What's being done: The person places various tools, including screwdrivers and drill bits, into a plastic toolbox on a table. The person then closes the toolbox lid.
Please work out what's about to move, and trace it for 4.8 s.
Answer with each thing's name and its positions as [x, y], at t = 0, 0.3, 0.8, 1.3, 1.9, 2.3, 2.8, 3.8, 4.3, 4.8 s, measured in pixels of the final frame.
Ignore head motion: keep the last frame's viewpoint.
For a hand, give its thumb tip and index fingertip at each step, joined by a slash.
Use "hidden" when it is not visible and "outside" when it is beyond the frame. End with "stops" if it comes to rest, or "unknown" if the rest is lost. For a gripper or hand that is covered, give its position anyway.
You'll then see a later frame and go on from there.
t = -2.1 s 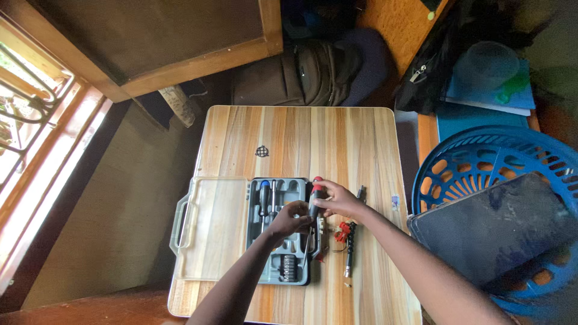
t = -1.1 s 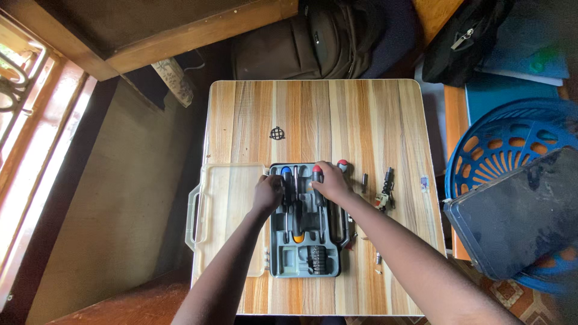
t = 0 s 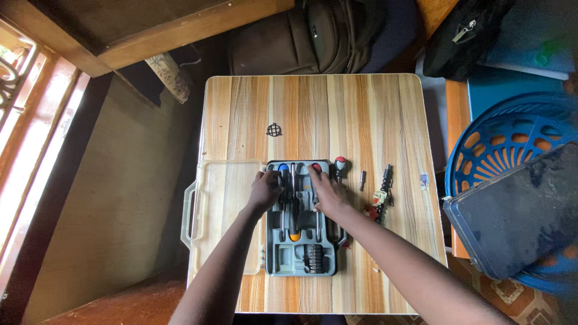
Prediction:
small white terminal block: [346, 211] [346, 211] [346, 211] [346, 211] [351, 208] [347, 208] [315, 220] [311, 222] stops
left hand: [280, 190]/[278, 175] [280, 190]/[278, 174] [279, 191]/[276, 174] [273, 206]/[270, 198] [270, 207]/[268, 203] [250, 220]/[250, 215] [257, 212]/[257, 208] [261, 215]/[261, 208] stops
right hand: [318, 209]/[309, 166] [322, 202]/[314, 169] [319, 206]/[312, 174] [389, 189]/[385, 181] [349, 216]/[345, 200] [350, 215]/[340, 197] [316, 225]/[309, 213] [353, 206]/[350, 195] [330, 207]/[334, 204] [309, 215]/[307, 216]

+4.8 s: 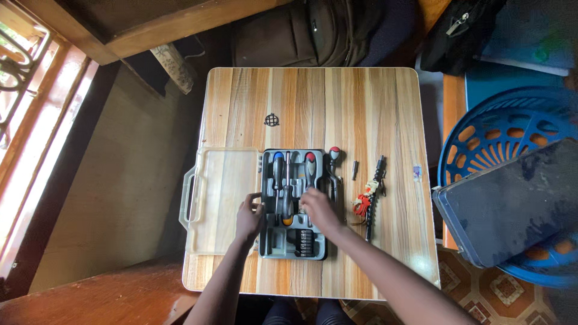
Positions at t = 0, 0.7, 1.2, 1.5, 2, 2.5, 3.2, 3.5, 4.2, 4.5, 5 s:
left hand: [261, 204]/[259, 194] [261, 204]/[259, 195] [263, 205]/[259, 195] [262, 204]/[261, 194] [263, 213]/[254, 207] [256, 216]/[249, 205] [254, 212]/[251, 206] [257, 212]/[253, 206] [259, 204]/[253, 207] [256, 194]/[252, 200] [262, 201]/[254, 202]
right hand: [303, 205]/[302, 206] [347, 215]/[342, 215] [320, 201]/[321, 203] [296, 202]/[293, 203] [346, 216]/[344, 215] [343, 215]/[344, 212] [324, 188]/[323, 186] [338, 212]/[336, 205] [318, 193]/[318, 192] [292, 202]/[291, 201] [344, 214]/[342, 213]

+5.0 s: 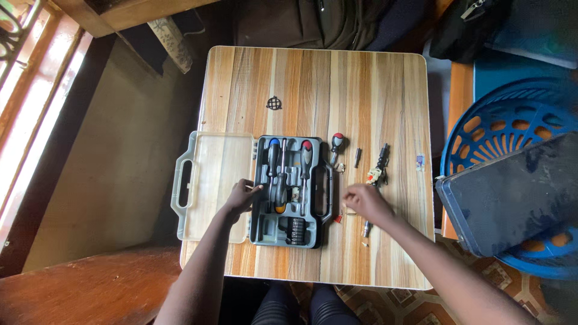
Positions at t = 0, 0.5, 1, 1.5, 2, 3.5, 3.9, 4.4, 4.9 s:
red wire bundle: [365, 190] [365, 190] [365, 190] [365, 190] [365, 190] [356, 199] [362, 199] [276, 183] [265, 188]
small red plastic piece: [338, 219] [340, 212] [327, 191] [312, 190] [298, 189] stops
left hand: [262, 185]/[254, 187] [264, 187]/[254, 187] [265, 187]/[253, 185] [265, 187]/[254, 186] [265, 190]/[251, 184] [266, 195]/[249, 184] [265, 197]/[250, 185] [246, 190]/[256, 192] [249, 182]/[258, 184]
right hand: [345, 201]/[343, 200] [341, 214]/[339, 211] [328, 194]/[329, 193] [300, 185]/[301, 183] [341, 212]/[345, 205] [356, 209]/[357, 191] [359, 208]/[361, 193] [271, 195]/[272, 176] [271, 193]/[261, 180]

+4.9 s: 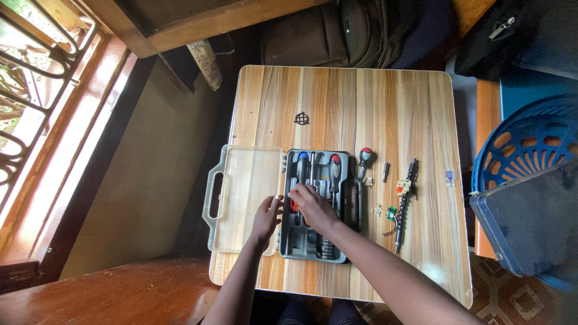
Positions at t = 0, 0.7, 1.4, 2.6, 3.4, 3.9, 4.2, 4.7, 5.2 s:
small green wired component: [391, 213] [391, 213] [382, 217] hidden [305, 209] stops
small brass connector: [378, 210] [378, 210] [378, 210] [378, 210] [373, 214] [369, 216] [357, 211] hidden hidden
tiny brass piece: [398, 262] [398, 262] [398, 262] [398, 262] [398, 262] [398, 262] [398, 262] [398, 262] [374, 251]
left hand: [278, 198]/[285, 199] [291, 210]/[296, 211] [279, 212]/[280, 206] [285, 213]/[284, 208] [286, 212]/[278, 207] [286, 212]/[278, 206] [286, 211]/[280, 207] [274, 209]/[281, 209] [285, 212]/[284, 211]
right hand: [300, 208]/[291, 195] [331, 206]/[322, 202] [379, 221]/[378, 213] [300, 209]/[299, 205] [372, 217]/[370, 206] [370, 218]/[370, 214] [353, 219]/[360, 214] [306, 233]/[299, 233] [368, 229]/[369, 226]

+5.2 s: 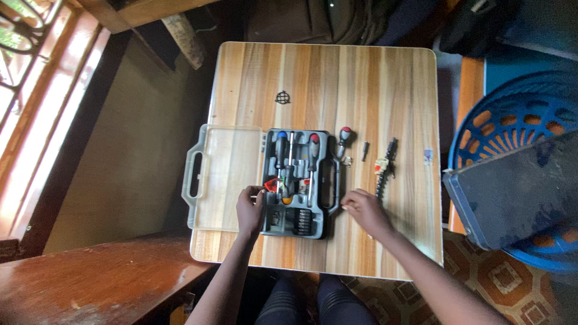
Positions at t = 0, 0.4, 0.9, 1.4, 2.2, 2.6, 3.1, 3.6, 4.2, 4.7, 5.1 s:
cream plastic electrical part: [381, 166] [381, 166] [381, 166] [381, 166] [370, 158] [369, 162] [332, 186] [302, 185] [299, 153] stops
tiny brass piece: [347, 228] [328, 218] [304, 207] hidden hidden hidden hidden hidden hidden hidden hidden
left hand: [262, 191]/[262, 190] [267, 189]/[266, 188] [254, 205]/[259, 204] [256, 204]/[260, 203] [300, 173]/[302, 174] [264, 183]/[267, 183] [253, 198]/[256, 198] [243, 196]/[246, 195] [244, 186]/[248, 184] [250, 178]/[253, 178] [255, 172]/[256, 171]
right hand: [344, 207]/[345, 205] [368, 239]/[370, 234] [305, 212]/[307, 210] [313, 214]/[312, 212] [363, 164]/[381, 150] [362, 168]/[375, 163] [334, 190]/[336, 180] [305, 190]/[306, 180] [307, 151]/[306, 145] [302, 153]/[298, 149] [300, 150]/[294, 149]

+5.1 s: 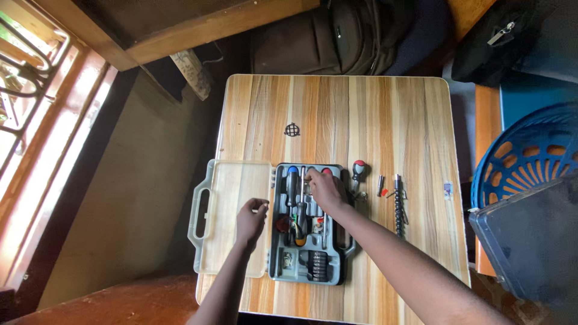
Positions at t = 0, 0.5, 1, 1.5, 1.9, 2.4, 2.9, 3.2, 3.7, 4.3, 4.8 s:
stubby screwdriver with red cap: [358, 172] [358, 172] [358, 172] [358, 172] [358, 172] [357, 173] [370, 179] [389, 196] [394, 197] [375, 194] [343, 177]
short metal bit holder: [380, 185] [380, 185] [347, 185] [315, 184] hidden hidden hidden hidden hidden hidden hidden
left hand: [266, 206]/[267, 204] [275, 201]/[271, 193] [276, 201]/[273, 193] [277, 205]/[273, 195] [278, 203]/[274, 195] [277, 204]/[274, 197] [271, 205]/[273, 193] [253, 218]/[256, 213] [252, 230]/[257, 223] [258, 226]/[264, 219] [249, 205]/[254, 204]
right hand: [312, 182]/[306, 180] [336, 183]/[332, 179] [371, 190]/[372, 182] [321, 184]/[318, 184] [315, 189]/[307, 189] [352, 177]/[357, 160] [365, 183]/[368, 169] [382, 199]/[383, 184] [388, 204]/[384, 179] [368, 204]/[361, 177] [336, 187]/[334, 162]

